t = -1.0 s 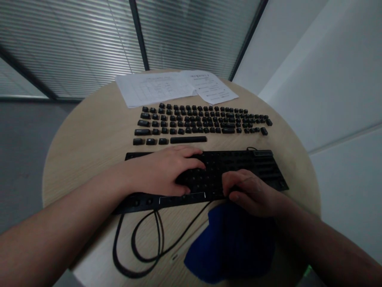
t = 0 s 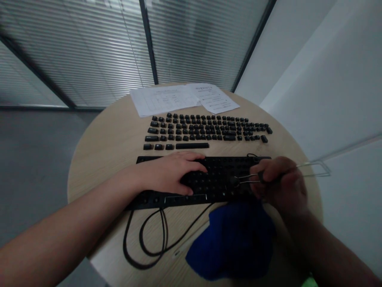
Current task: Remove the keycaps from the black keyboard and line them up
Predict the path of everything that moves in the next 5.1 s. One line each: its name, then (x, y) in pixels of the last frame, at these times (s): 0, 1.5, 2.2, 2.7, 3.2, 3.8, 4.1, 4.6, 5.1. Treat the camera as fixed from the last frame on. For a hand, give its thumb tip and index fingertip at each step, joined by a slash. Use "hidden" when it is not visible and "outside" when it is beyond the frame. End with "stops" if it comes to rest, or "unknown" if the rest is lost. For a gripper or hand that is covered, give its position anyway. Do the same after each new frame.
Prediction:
wire keycap puller: (272, 175) (254, 171) (238, 177) hidden hidden (274, 161) (260, 174) (255, 175) hidden
black keycap: (233, 182) (215, 181) (217, 183) (213, 145) stops
left hand: (189, 191)/(206, 173) (212, 184)/(218, 178) (214, 187)/(221, 180) (168, 131)/(175, 137) (170, 133)/(176, 138) (193, 157)/(183, 163) (193, 167)/(183, 171) (194, 169)/(184, 173) (193, 172)/(185, 174)
right hand: (284, 173)/(263, 181) (266, 156)/(244, 163) (217, 181)/(214, 176) (216, 146)/(214, 144) (213, 145)/(211, 142) (283, 139)/(256, 153) (254, 178)/(248, 178) (247, 172)/(240, 181) (237, 189)/(236, 195)

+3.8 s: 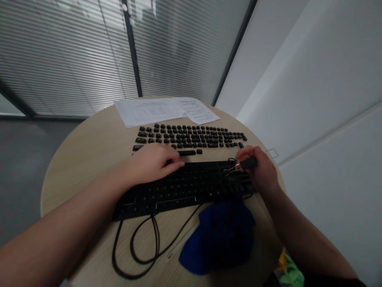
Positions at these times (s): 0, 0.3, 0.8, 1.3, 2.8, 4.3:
wire keycap puller: (248, 163) (239, 173) (235, 175) hidden hidden (224, 178)
left hand: (183, 164)/(173, 170) (183, 173)/(174, 178) (183, 176)/(174, 180) (183, 179)/(176, 181) (181, 181)/(177, 181) (204, 194)/(207, 192)
right hand: (252, 145)/(235, 157) (234, 177)/(230, 178) (229, 172)/(224, 183) (222, 188)/(222, 195) (222, 189)/(223, 196) (235, 169)/(226, 180)

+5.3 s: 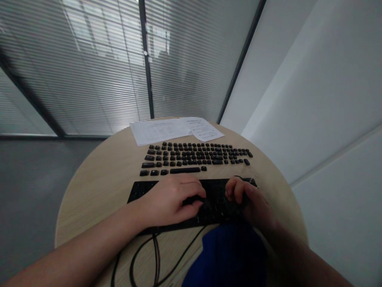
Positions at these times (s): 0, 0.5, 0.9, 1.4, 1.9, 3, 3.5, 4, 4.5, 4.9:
wire keycap puller: (235, 199) (232, 201) (229, 199) hidden hidden (241, 192) (241, 194) (237, 198) (239, 212) (240, 207)
black keycap: (204, 202) (212, 204) (214, 202) (213, 166) stops
left hand: (199, 201)/(205, 202) (206, 202)/(209, 201) (209, 204)/(210, 202) (190, 198)/(192, 194) (187, 199)/(193, 193) (192, 209)/(202, 197) (191, 214)/(202, 200) (193, 224)/(208, 199) (192, 228)/(211, 203) (193, 229)/(210, 217)
right hand: (245, 185)/(239, 204) (214, 205)/(213, 206) (211, 209)/(212, 206) (216, 169)/(215, 167) (212, 169)/(211, 167) (241, 197)/(235, 194) (235, 195)/(233, 203) (231, 203)/(234, 212) (228, 224)/(229, 223) (232, 218)/(235, 219)

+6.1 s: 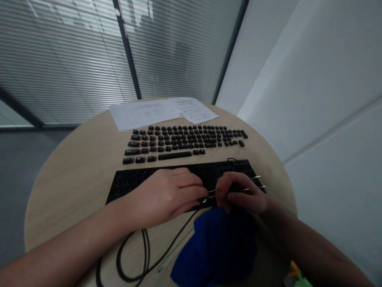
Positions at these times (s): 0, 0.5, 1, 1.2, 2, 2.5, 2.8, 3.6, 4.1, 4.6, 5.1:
wire keycap puller: (235, 187) (235, 181) (227, 196) (225, 194) hidden hidden (263, 155) (259, 166) (260, 172) (245, 180) (239, 189)
black keycap: (204, 197) (201, 197) (209, 198) (210, 199) (208, 151) stops
blue cloth: (217, 248) (217, 248) (217, 248) (217, 248) (217, 248) (217, 248) (217, 248) (228, 246) (220, 252) (210, 255) (210, 255)
left hand: (202, 200)/(208, 195) (199, 200)/(203, 196) (206, 203)/(201, 204) (207, 206)/(205, 203) (179, 187)/(170, 189) (179, 186)/(171, 189) (181, 186)/(171, 189) (211, 279)/(227, 255) (200, 281)/(204, 270) (198, 208)/(207, 189) (193, 210)/(203, 183)
right hand: (227, 199)/(223, 198) (244, 165)/(221, 180) (206, 206)/(205, 198) (206, 207)/(208, 200) (211, 153)/(211, 151) (219, 144)/(216, 145) (275, 136)/(248, 147) (262, 165)/(252, 165) (269, 167)/(255, 172) (245, 176)/(238, 184) (232, 187)/(231, 195)

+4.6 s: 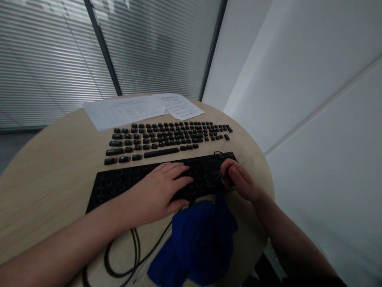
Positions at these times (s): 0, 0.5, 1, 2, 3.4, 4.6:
wire keycap puller: (229, 171) (223, 180) (226, 182) (226, 184) (214, 192) (238, 145)
black keycap: hidden hidden hidden (203, 202) (196, 191) (202, 146)
left hand: (186, 202)/(194, 183) (182, 205)/(191, 178) (180, 205)/(190, 178) (201, 207)/(201, 209) (191, 202)/(190, 203) (182, 188)/(175, 194)
right hand: (228, 167)/(223, 176) (217, 179)/(217, 186) (220, 177)/(218, 185) (228, 187)/(220, 193) (198, 204)/(191, 200) (231, 134)/(223, 137)

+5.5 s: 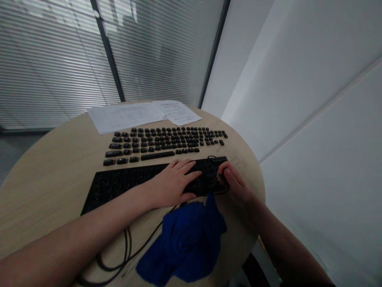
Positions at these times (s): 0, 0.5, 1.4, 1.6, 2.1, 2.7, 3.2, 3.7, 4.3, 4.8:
wire keycap puller: (224, 172) (221, 175) (221, 174) (222, 176) (226, 173) (223, 178) (226, 175) (227, 175) (224, 177) (211, 177)
black keycap: hidden hidden hidden hidden hidden hidden hidden (206, 186) (201, 185) (200, 180)
left hand: (193, 196)/(200, 174) (195, 196)/(199, 176) (196, 196)/(199, 176) (196, 196)/(199, 176) (196, 197)/(199, 176) (196, 196)/(199, 175) (195, 197)/(199, 175) (203, 191)/(209, 183) (197, 187)/(199, 183) (194, 183)/(194, 181)
right hand: (223, 169)/(220, 175) (219, 172)/(216, 178) (218, 169)/(217, 176) (219, 175)/(217, 181) (226, 172)/(223, 177) (217, 180)/(216, 183) (226, 173)/(224, 177) (231, 173)/(226, 175) (224, 172)/(223, 183) (196, 188)/(199, 182)

